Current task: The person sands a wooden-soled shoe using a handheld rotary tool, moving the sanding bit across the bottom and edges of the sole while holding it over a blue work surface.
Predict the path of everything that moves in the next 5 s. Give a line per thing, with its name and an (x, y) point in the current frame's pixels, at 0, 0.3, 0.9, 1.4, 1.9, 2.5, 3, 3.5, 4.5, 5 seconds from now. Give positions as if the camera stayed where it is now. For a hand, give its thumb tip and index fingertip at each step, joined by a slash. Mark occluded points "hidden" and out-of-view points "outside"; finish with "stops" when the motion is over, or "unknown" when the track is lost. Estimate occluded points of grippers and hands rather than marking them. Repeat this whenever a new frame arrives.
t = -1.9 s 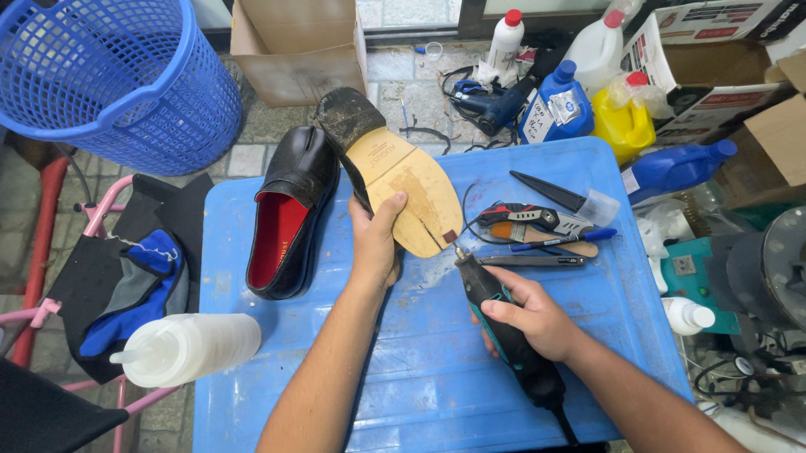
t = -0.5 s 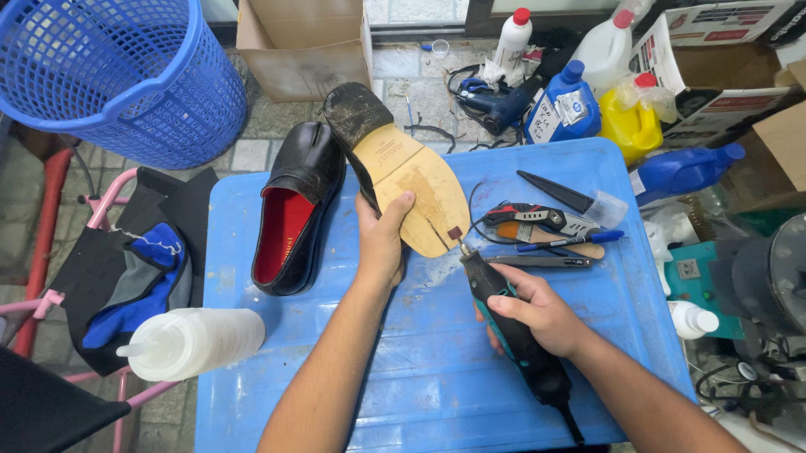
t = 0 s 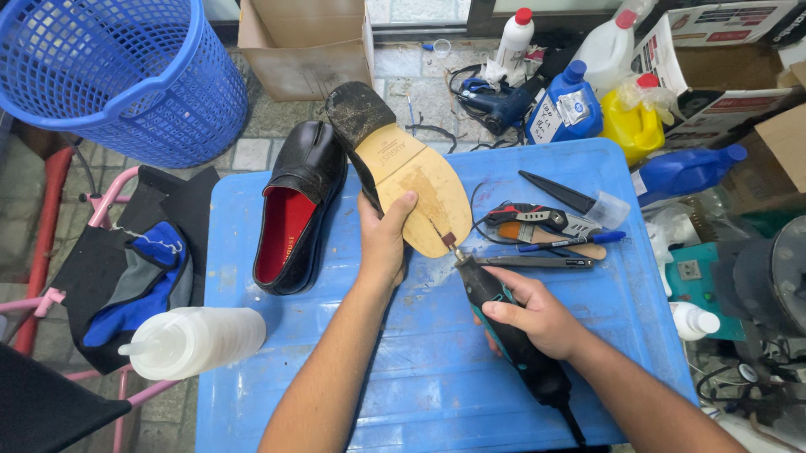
right hand: (489, 306)/(469, 275) (490, 306)/(469, 276) (491, 305)/(470, 275) (491, 306)/(471, 279) (504, 302)/(476, 277) (500, 303)/(470, 293) (493, 307)/(470, 284) stops

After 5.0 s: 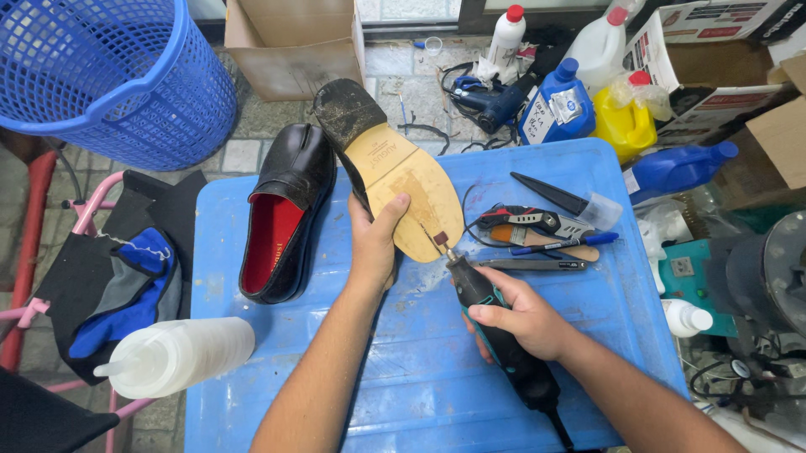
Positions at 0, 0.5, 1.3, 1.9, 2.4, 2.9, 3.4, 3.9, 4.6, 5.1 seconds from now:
teal and black rotary tool: (499, 328) (499, 329) (502, 332) (498, 325) (495, 327) (499, 321) (499, 328) (502, 325) (509, 330) (522, 312)
right hand: (474, 311)/(457, 286) (474, 312)/(457, 288) (477, 311)/(458, 288) (474, 308)/(456, 279) (472, 310)/(454, 281) (473, 307)/(456, 279) (474, 311)/(457, 283) (477, 311)/(460, 281) (483, 317)/(464, 284) (507, 297)/(495, 272)

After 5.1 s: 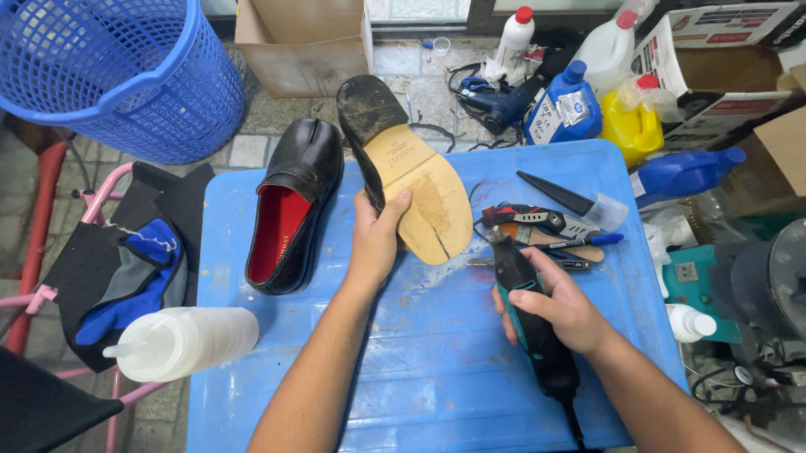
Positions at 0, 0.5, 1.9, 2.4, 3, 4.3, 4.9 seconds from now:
black loafer with tan sole: (405, 170) (407, 180) (406, 263) (410, 280) stops
teal and black rotary tool: (529, 311) (534, 305) (549, 259) (538, 273) (548, 283) (543, 276) (541, 276)
left hand: (405, 195)/(389, 187) (405, 216)/(354, 105) (381, 244)/(330, 216) (373, 312)/(366, 225) (363, 305)/(342, 211) (368, 305)/(351, 223) (379, 310)/(366, 226)
right hand: (514, 296)/(502, 271) (521, 291)/(506, 262) (527, 303)/(527, 228) (522, 312)/(530, 251) (536, 319)/(537, 254) (524, 298)/(527, 247) (523, 300)/(523, 249)

